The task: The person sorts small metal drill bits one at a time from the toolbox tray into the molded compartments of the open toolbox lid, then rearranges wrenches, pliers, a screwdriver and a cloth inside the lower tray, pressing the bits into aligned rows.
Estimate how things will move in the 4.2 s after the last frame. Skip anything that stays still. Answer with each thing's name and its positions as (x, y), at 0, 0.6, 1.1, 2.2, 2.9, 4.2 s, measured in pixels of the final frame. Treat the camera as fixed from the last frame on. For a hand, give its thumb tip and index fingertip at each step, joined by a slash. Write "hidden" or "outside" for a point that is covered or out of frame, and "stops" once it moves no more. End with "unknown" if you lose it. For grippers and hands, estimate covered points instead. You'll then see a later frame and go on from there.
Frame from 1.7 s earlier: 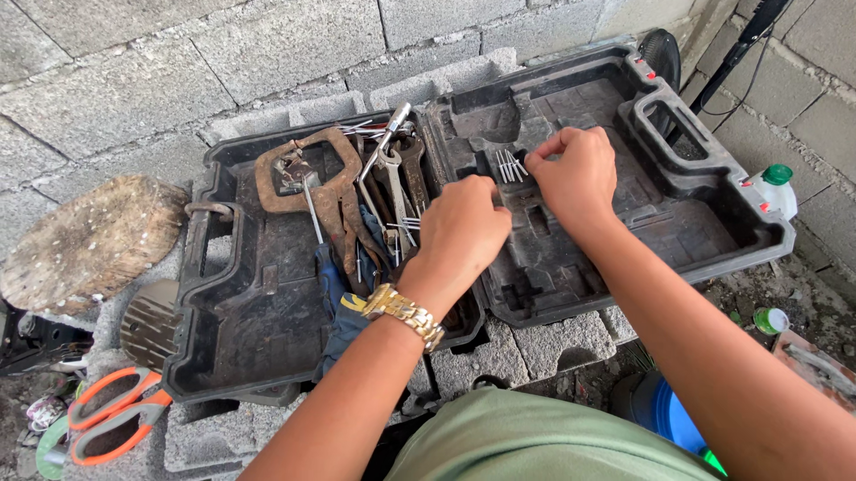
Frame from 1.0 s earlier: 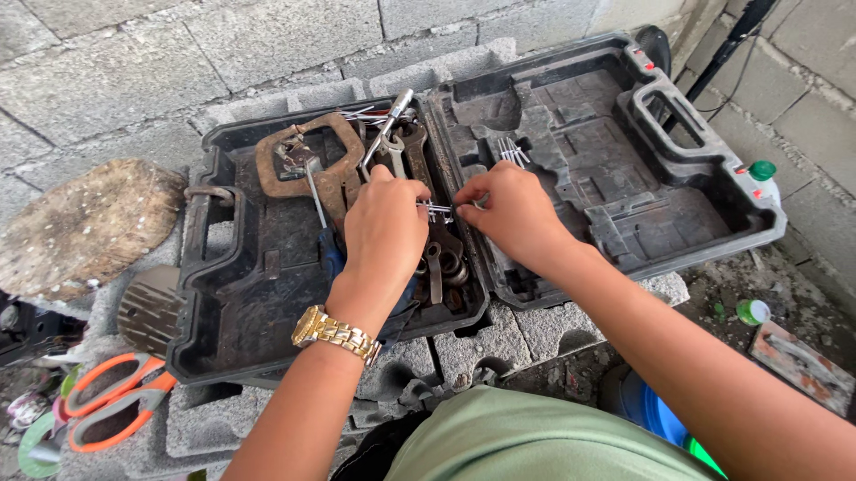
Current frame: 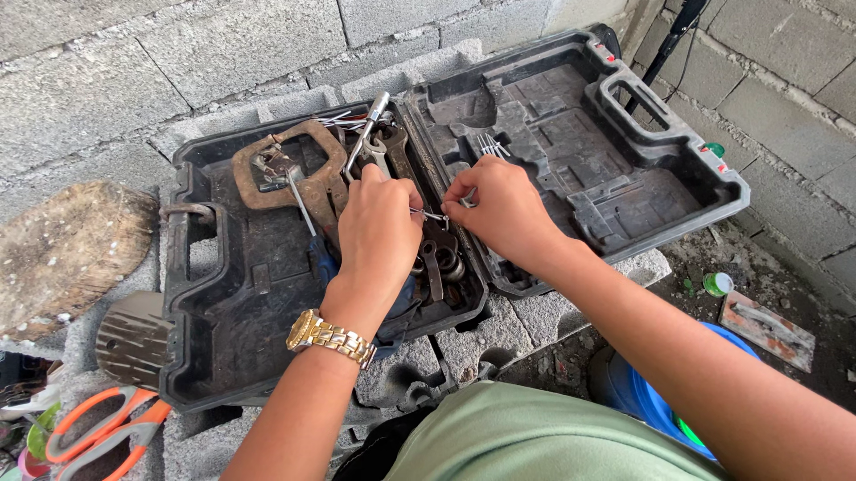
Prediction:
small silver metal pin: (431, 215) (474, 201) (475, 196) (508, 189) (529, 164) (532, 125)
left hand: (416, 215)/(414, 209) (476, 217)/(464, 213) (471, 218)/(461, 217) (507, 201)/(502, 215) (529, 177)/(530, 192) (503, 165)/(506, 149)
right hand: (451, 212)/(456, 202) (479, 187)/(491, 198) (480, 208)/(481, 207) (527, 209)/(523, 205) (539, 195)/(547, 181) (536, 142)/(550, 139)

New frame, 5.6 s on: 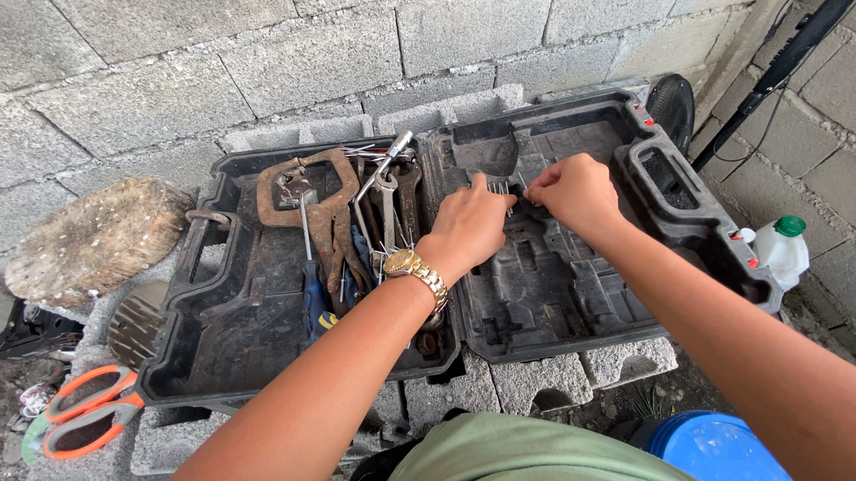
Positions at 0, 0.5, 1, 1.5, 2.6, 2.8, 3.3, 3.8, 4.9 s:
small silver metal pin: (523, 187) (513, 189) (508, 196) stops
left hand: (489, 226)/(514, 201) (485, 226)/(508, 202) (482, 227)/(508, 197) (481, 225)/(475, 201) (495, 227)/(482, 174) (496, 228)/(484, 177) (498, 226)/(486, 182) (494, 227)/(481, 180) (373, 265)/(372, 249)
right hand: (531, 195)/(539, 191) (520, 196)/(527, 193) (526, 198)/(526, 194) (511, 218)/(509, 190) (512, 227)/(510, 168) (512, 227)/(508, 169) (512, 222)/(506, 176) (512, 227)/(507, 177) (424, 265)/(422, 253)

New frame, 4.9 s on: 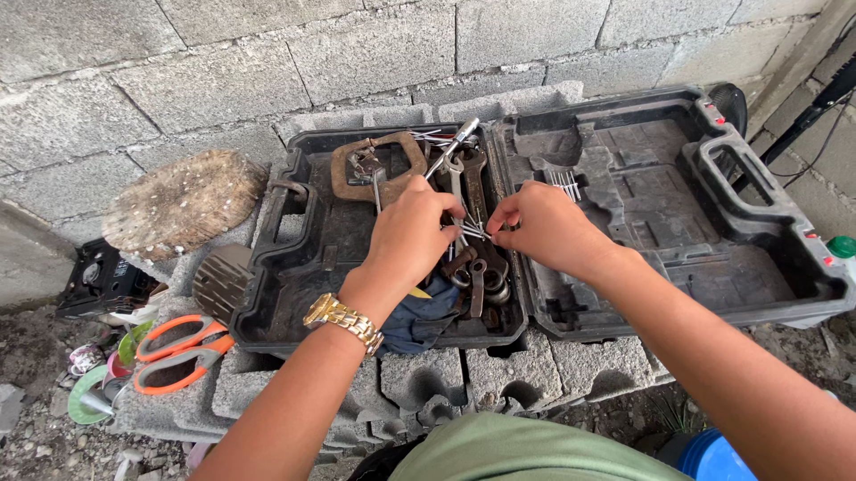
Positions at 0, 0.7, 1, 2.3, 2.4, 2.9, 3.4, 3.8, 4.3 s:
small silver metal pin: (477, 234) (517, 214) (567, 199) (591, 177) stops
left hand: (455, 235)/(454, 220) (512, 198)/(504, 202) (561, 185)/(547, 196) (570, 216)/(551, 175) (570, 215)/(553, 174) (571, 216)/(551, 175) (570, 213)/(546, 177) stops
right hand: (500, 240)/(497, 229) (524, 230)/(527, 229) (573, 218)/(582, 216) (588, 194)/(603, 194) stops

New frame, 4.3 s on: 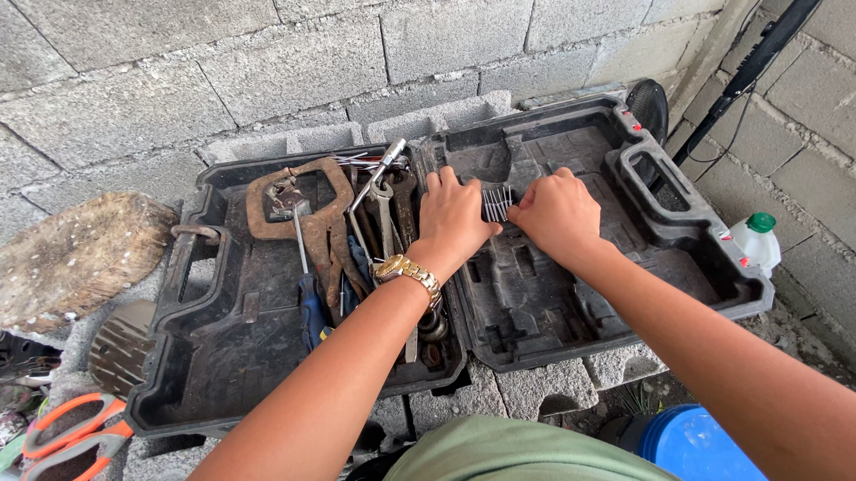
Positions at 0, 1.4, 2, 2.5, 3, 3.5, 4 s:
small silver metal pin: hidden (403, 271) (401, 269) (389, 265) (375, 257) (411, 249) (521, 226)
left hand: (500, 234)/(472, 202) (379, 293)/(368, 255) (378, 290)/(370, 265) (376, 280)/(370, 270) (359, 262)/(357, 267) (392, 247)/(387, 250) (464, 223)/(455, 217)
right hand: (512, 216)/(528, 212) (433, 273)/(436, 265) (432, 273)/(437, 263) (438, 270)/(445, 255) (432, 252)/(434, 241) (439, 248)/(440, 236) (531, 240)/(547, 234)

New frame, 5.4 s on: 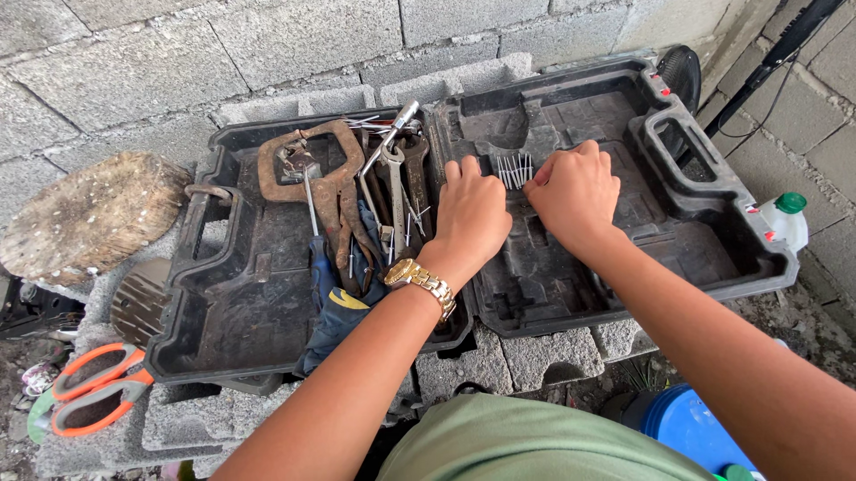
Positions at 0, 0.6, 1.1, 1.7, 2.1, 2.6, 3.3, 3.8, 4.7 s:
small silver metal pin: hidden hidden (414, 223) (415, 219) (473, 173) (538, 171) (540, 166) (535, 166) (532, 164)
left hand: (493, 214)/(490, 211) (458, 222)/(454, 216) (399, 237)/(385, 228) (404, 216)/(396, 220) (476, 164)/(456, 192) (537, 152)/(527, 171) (508, 185)/(499, 191) (511, 187)/(497, 188) (457, 212)/(450, 201)
right hand: (530, 188)/(542, 185) (512, 193)/(528, 187) (434, 227)/(432, 219) (428, 236)/(426, 228) (479, 198)/(489, 201) (543, 187)/(551, 184) (545, 183)/(559, 185) (538, 185)/(553, 184) (514, 198)/(520, 191)

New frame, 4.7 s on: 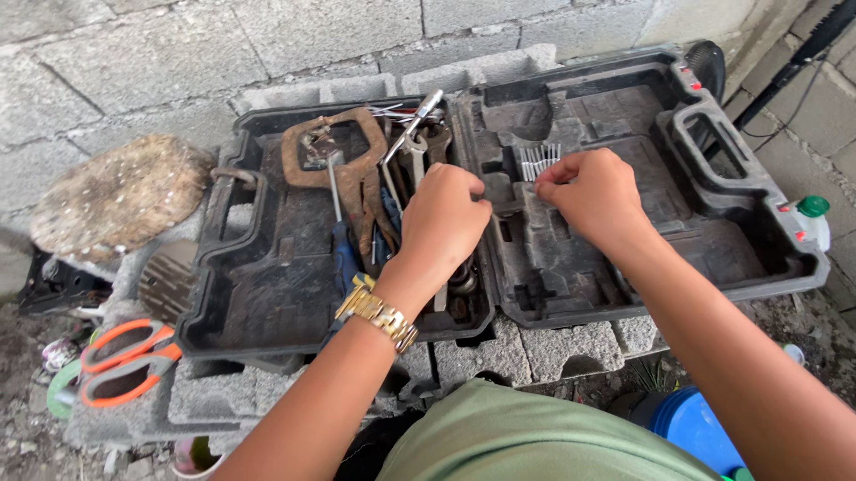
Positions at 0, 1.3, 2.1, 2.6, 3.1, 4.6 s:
small silver metal pin: hidden (415, 215) (530, 203) (570, 182) (569, 155) (563, 160)
left hand: (484, 201)/(477, 191) (421, 229)/(425, 205) (533, 187)/(519, 201) (571, 168)/(555, 177) (560, 192)/(548, 175) (443, 208)/(433, 201)
right hand: (540, 190)/(546, 183) (453, 213)/(459, 206) (535, 216)/(541, 223) (577, 195)/(584, 199) (567, 175)/(583, 179) (549, 201)/(549, 212)

